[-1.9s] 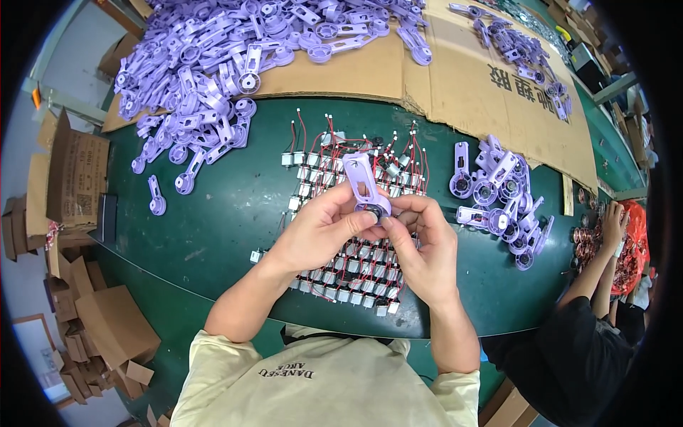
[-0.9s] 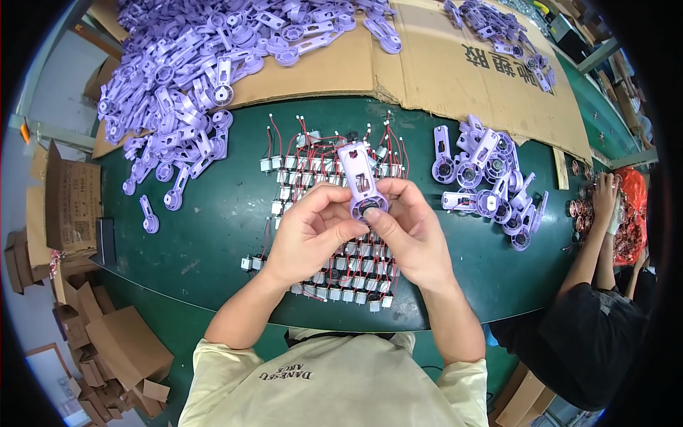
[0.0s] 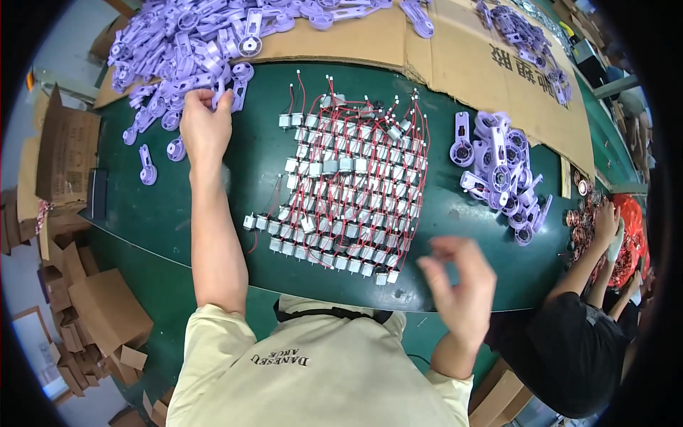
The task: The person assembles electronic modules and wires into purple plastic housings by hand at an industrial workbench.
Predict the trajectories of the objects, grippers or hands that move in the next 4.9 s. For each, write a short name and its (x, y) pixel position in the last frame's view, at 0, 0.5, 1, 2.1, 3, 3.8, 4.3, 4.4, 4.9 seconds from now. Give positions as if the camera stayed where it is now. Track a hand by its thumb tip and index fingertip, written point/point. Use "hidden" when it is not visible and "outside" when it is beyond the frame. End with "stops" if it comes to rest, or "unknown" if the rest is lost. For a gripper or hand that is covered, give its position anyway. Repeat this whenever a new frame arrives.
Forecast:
purple plastic housing: (451, 206) (476, 235) stops
purple plastic housing: (219, 92) (282, 97) (250, 86) (386, 165) (391, 148) (389, 160) (357, 136) (358, 137) (388, 157)
small motor with red and black wires: hidden (418, 260) (408, 233) hidden (426, 208) (411, 200) (401, 194) (401, 192) (402, 183)
left hand: (231, 93)/(207, 98) (276, 115)/(263, 102) (260, 99)/(234, 84) (377, 186)/(396, 173) (383, 184)/(389, 150) (388, 193)/(391, 169) (357, 151)/(358, 137) (359, 153)/(358, 135) (382, 185)/(386, 166)
right hand: (424, 264)/(438, 247) (412, 269)/(422, 252) (418, 196)/(417, 184) (404, 183)/(405, 173) (399, 186)/(405, 189) (402, 188)/(409, 182) (396, 204)/(404, 188) (396, 202)/(404, 185) (399, 197)/(407, 176)

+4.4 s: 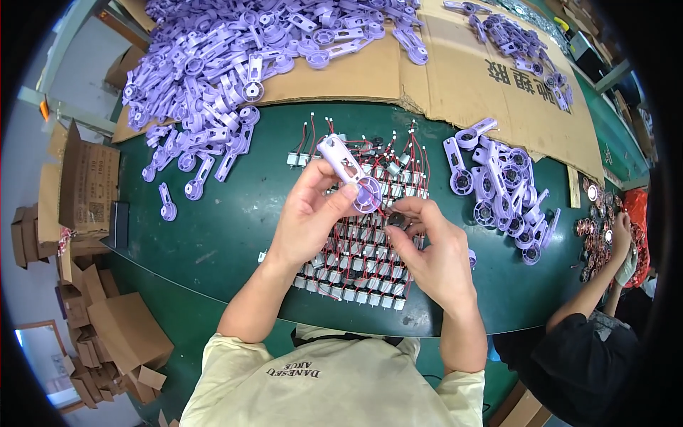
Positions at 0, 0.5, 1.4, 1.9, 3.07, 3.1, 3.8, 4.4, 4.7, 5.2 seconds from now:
purple plastic housing: (350, 173) (381, 188) (385, 188) (399, 191) (391, 192) (401, 188) hidden hidden hidden hidden
small motor with red and black wires: (396, 221) (397, 212) (385, 215) (399, 215) (395, 216) (410, 212) hidden hidden hidden hidden
bunch of purple housings with motors: (505, 192) (505, 192) (505, 192) (505, 192) (505, 192) (505, 192) (507, 198) (540, 198) (535, 203) (535, 203)
left hand: (352, 189)/(350, 171) (377, 216)/(380, 197) (381, 219)/(388, 195) (384, 231)/(387, 198) (375, 227)/(370, 192) (369, 224)/(368, 179) (246, 140)/(243, 125) (231, 136)/(226, 129) (262, 153)/(245, 141) (258, 150)/(235, 144)
right hand: (392, 231)/(398, 214) (395, 226)/(400, 205) (398, 214)/(404, 196) (398, 215)/(401, 193) (412, 218)/(419, 204) (421, 214)/(427, 203) (455, 211)/(463, 182) (499, 181)/(506, 164) (447, 191)/(453, 189) (425, 194)/(434, 186)

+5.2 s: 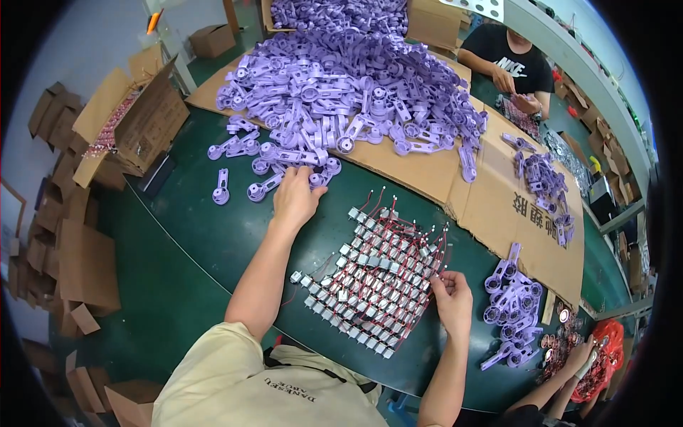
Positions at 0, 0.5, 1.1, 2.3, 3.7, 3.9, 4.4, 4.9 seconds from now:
purple plastic housing: (314, 178) (360, 212) (406, 234) (408, 248) (411, 261) (401, 242) (408, 256) (416, 258)
small motor with red and black wires: hidden hidden (425, 293) (423, 301) (424, 305) (415, 285) (418, 282) (416, 279)
left hand: (324, 190)/(307, 176) (356, 201)/(358, 178) (384, 237)/(402, 233) (398, 260)/(406, 245) (399, 293)/(409, 266) (395, 265)/(398, 243) (396, 287)/(410, 258) (401, 286)/(415, 262)
right hand: (433, 279)/(442, 275) (434, 280)/(439, 276) (408, 282)/(411, 283) (411, 287)/(419, 285) (409, 285)/(417, 283) (406, 289)/(415, 277) (409, 289)/(420, 275) (411, 288)/(423, 275)

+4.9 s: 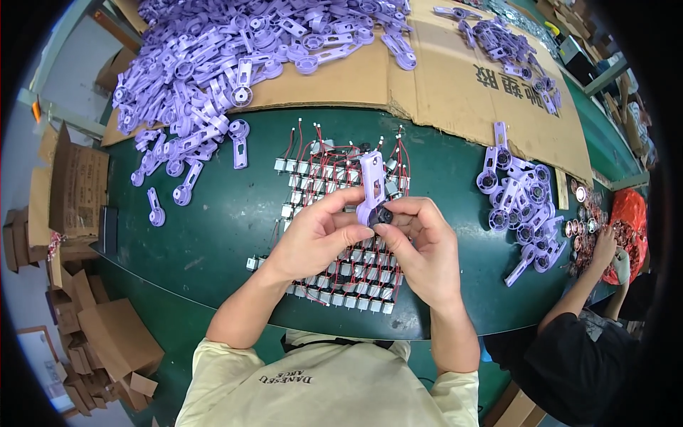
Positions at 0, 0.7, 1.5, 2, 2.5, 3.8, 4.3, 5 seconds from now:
purple plastic housing: (372, 189) (360, 177) (375, 191) (369, 192) (383, 245) (383, 227) (347, 198) (349, 188)
small motor with red and black wires: (382, 216) (389, 232) (397, 218) (402, 208) hidden hidden hidden hidden
left hand: (366, 232)/(374, 193) (351, 199)/(355, 178) (368, 228)/(370, 202) (363, 227)/(362, 188) (385, 236)/(391, 217) (299, 175)/(298, 172) (348, 219)/(365, 188) (342, 202)/(362, 182)
right hand: (380, 229)/(390, 208) (390, 245)/(383, 223) (379, 221)/(382, 223) (424, 202)/(421, 206) (423, 207)/(413, 204) (389, 260)/(396, 230) (369, 240)/(374, 205) (395, 220)/(390, 208)

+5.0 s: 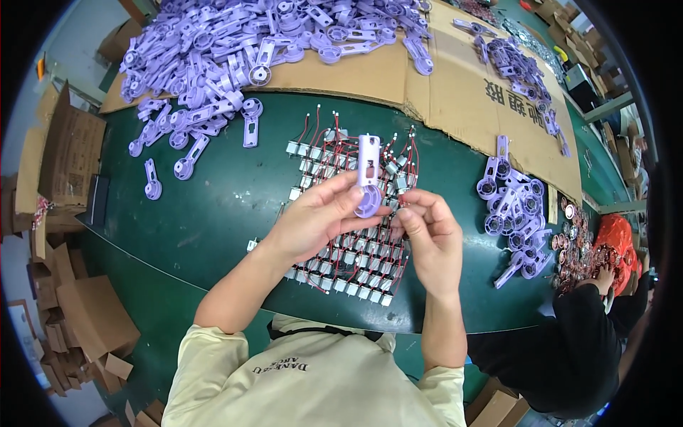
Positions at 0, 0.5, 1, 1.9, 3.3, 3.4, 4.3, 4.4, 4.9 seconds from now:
purple plastic housing: (368, 176) (381, 189) (383, 194) (381, 196) (389, 193) (390, 196) (388, 190) (386, 188) (382, 194)
small motor with red and black wires: hidden (411, 234) (404, 227) (389, 214) (389, 217) (390, 219) (389, 214) (388, 213) (379, 218)
left hand: (358, 190)/(375, 173) (382, 229)/(379, 187) (380, 229)/(379, 195) (371, 223)/(375, 193) (374, 228)/(376, 199) (375, 233)/(377, 203) (372, 230)/(377, 196) (369, 226)/(374, 194) (374, 234)/(369, 205)
right hand: (405, 213)/(400, 201) (387, 215)/(395, 219) (388, 218)/(393, 217) (384, 227)/(393, 207) (390, 214)/(394, 197) (389, 213)/(393, 198) (392, 217)/(389, 198) (391, 221)/(391, 199) (380, 220)/(384, 202)

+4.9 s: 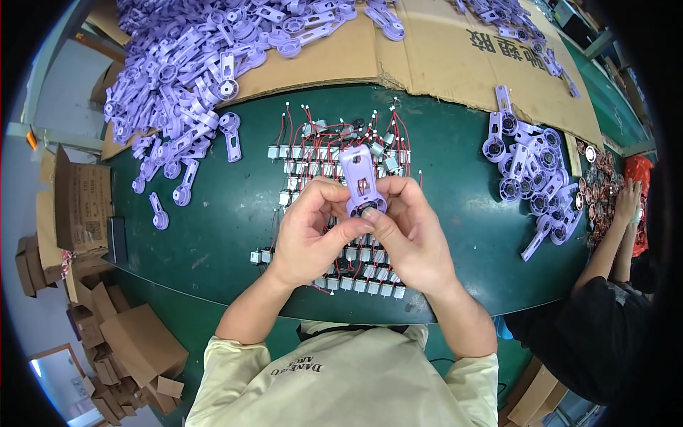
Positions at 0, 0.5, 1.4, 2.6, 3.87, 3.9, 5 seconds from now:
purple plastic housing: (363, 183) (371, 181) (479, 158) stops
purple plastic housing: (232, 137) (232, 137) (251, 141) (340, 164) (344, 167) (346, 168) (357, 182)
small motor with red and black wires: (367, 209) (375, 207) (485, 176) stops
left hand: (367, 227)/(355, 197) (367, 228)/(359, 194) (231, 152)/(220, 137) (332, 182)/(350, 165) (344, 188)/(343, 168) (345, 189)/(344, 169) (360, 213)/(360, 178)
right hand: (370, 211)/(372, 190) (375, 207)/(377, 185) (415, 214)/(419, 209) (390, 206)/(393, 204) (407, 191)/(407, 193) (409, 190)/(409, 193) (381, 204)/(396, 202)

